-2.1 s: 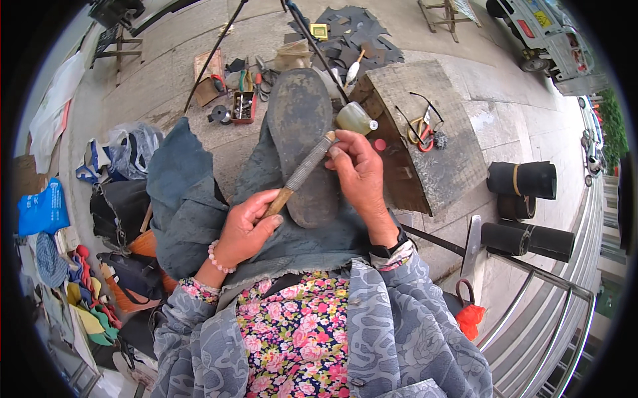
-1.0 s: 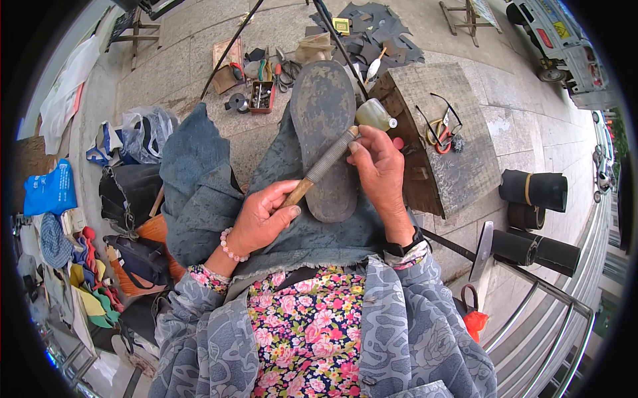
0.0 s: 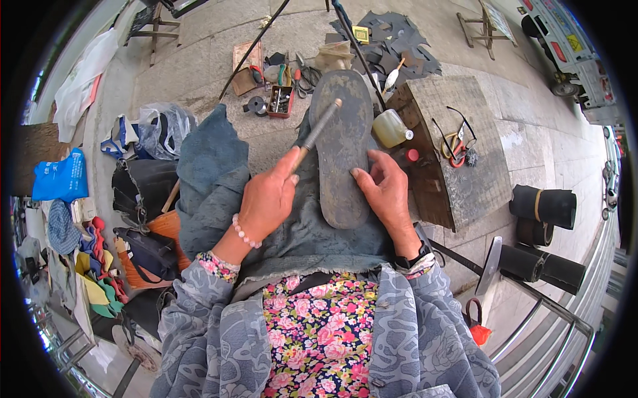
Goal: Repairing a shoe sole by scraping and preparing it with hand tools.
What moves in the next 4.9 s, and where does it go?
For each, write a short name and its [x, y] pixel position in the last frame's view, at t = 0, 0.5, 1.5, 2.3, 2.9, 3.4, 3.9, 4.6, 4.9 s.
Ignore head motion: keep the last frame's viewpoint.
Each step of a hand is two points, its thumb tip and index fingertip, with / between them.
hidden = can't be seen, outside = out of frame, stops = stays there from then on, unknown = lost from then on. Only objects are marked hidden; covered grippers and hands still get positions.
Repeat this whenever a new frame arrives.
metal file with wooden handle: [312, 138] [336, 152] [338, 148] [335, 122] [336, 114] [329, 151] [329, 140] [326, 151] [335, 132]
shoe with worn dark sole: [343, 148] [344, 151] [348, 152] [354, 145] [352, 147] [352, 143] [353, 146] stops
left hand: [296, 183]/[299, 151] [311, 189]/[321, 160] [326, 185]/[330, 153] [325, 149]/[336, 117] [326, 143]/[337, 110] [312, 190]/[326, 155] [317, 176]/[330, 143] [313, 187]/[325, 153] [326, 166]/[339, 135]
right hand: [357, 175]/[370, 155] [357, 177]/[369, 158] [369, 165]/[381, 146] [366, 155]/[382, 132] [361, 153]/[375, 130] [362, 149]/[376, 132] stops

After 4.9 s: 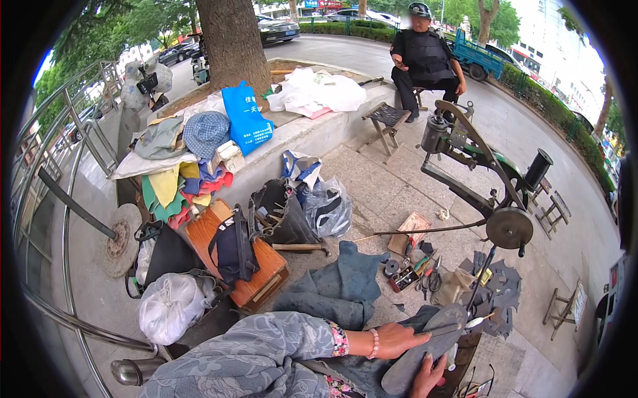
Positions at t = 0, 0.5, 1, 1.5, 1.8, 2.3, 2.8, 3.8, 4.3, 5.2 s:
metal file with wooden handle: [429, 333] [431, 337] [431, 338] [433, 337] [423, 344] [425, 345] [426, 342] [412, 343] [429, 327] [429, 329]
left hand: [405, 346]/[429, 336] [405, 349]/[431, 338] [409, 350]/[430, 340] [413, 349]/[432, 339] [400, 356]/[422, 346] [400, 356]/[423, 345] [403, 351]/[426, 342] [386, 353]/[411, 344] [408, 338]/[430, 328] [409, 341]/[429, 330]

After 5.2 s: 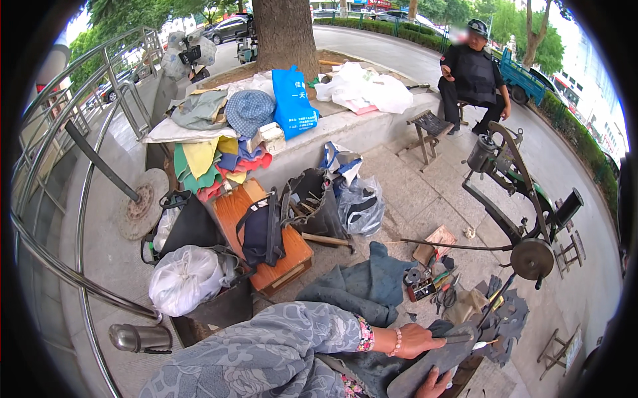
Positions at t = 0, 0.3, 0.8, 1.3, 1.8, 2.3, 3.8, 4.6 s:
metal file with wooden handle: [443, 340] [422, 343] [441, 334] [433, 343] [429, 343] [430, 343] [429, 338] [422, 338]
left hand: [421, 349]/[442, 342] [390, 351]/[417, 346] [411, 342]/[430, 334] [402, 349]/[424, 337] [401, 353]/[418, 338] [403, 352]/[419, 337] [412, 337]/[417, 338] [392, 344]/[415, 338]
right hand: [439, 367]/[451, 363] [433, 364]/[447, 358] [429, 365]/[445, 363] [425, 365]/[444, 363] [424, 367]/[443, 365] [424, 366]/[444, 364] [448, 348]/[454, 348] [442, 351]/[465, 349]

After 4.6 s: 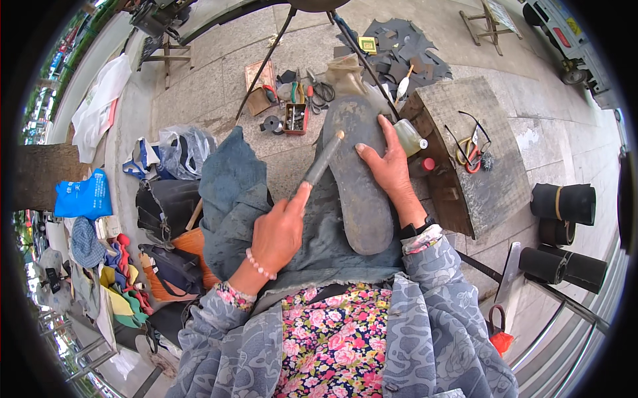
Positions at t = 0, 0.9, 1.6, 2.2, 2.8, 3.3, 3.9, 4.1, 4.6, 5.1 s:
metal file with wooden handle: [315, 173] [322, 143] [316, 177] [316, 184] [315, 181] [325, 178] [322, 181] [327, 141] [328, 158] [334, 164]
left hand: [302, 213]/[307, 184] [310, 180]/[317, 152] [302, 217]/[310, 187] [298, 220]/[307, 191] [303, 218]/[308, 190] [308, 214]/[318, 184] [307, 218]/[316, 188] [313, 177]/[322, 149] [311, 195]/[321, 165] [316, 200]/[326, 170]

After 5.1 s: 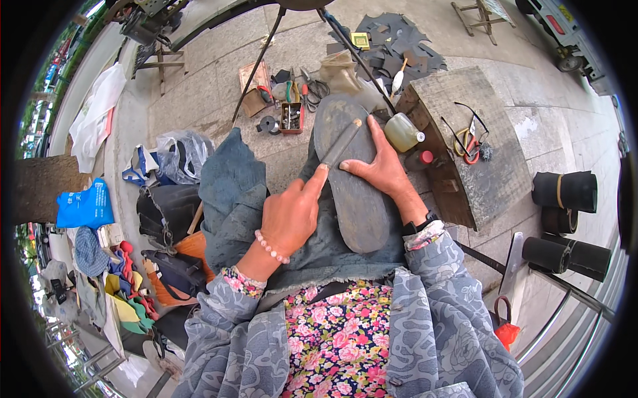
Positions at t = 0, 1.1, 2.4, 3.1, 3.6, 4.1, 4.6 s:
metal file with wooden handle: [328, 161] [326, 137] [318, 158] [316, 134] [314, 135] [314, 164] [307, 166]
left hand: [312, 198]/[321, 168] [315, 170]/[322, 143] [307, 193]/[311, 166] [305, 170]/[311, 144] [303, 170]/[308, 145] [305, 201]/[305, 173] [293, 191]/[305, 182]

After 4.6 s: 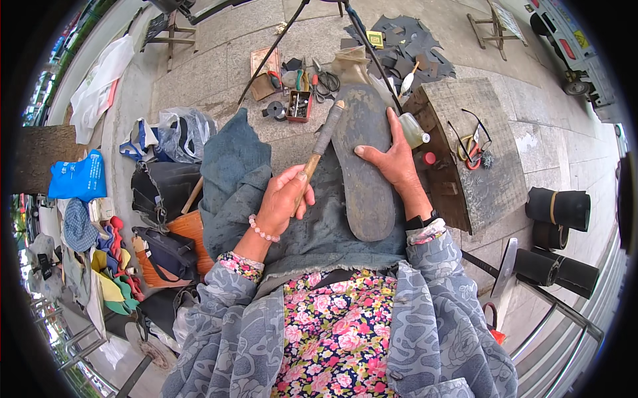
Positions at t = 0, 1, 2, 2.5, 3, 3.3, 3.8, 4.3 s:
metal file with wooden handle: [318, 151] [341, 161] [344, 159] [350, 156] [351, 165] [352, 162] [356, 159] [355, 166]
left hand: [302, 174]/[314, 168] [328, 197]/[335, 183] [325, 198]/[328, 180] [328, 195]/[330, 176] [339, 198]/[338, 183] [341, 194]/[341, 180] [345, 190]/[344, 175] [345, 198]/[344, 183]
right hand: [358, 152]/[389, 111] [371, 139]/[380, 112] [369, 139]/[377, 115] [377, 136]/[384, 114] [454, 162]/[467, 149] [459, 161]/[464, 154] [459, 148]/[465, 136] [462, 149]/[467, 148]

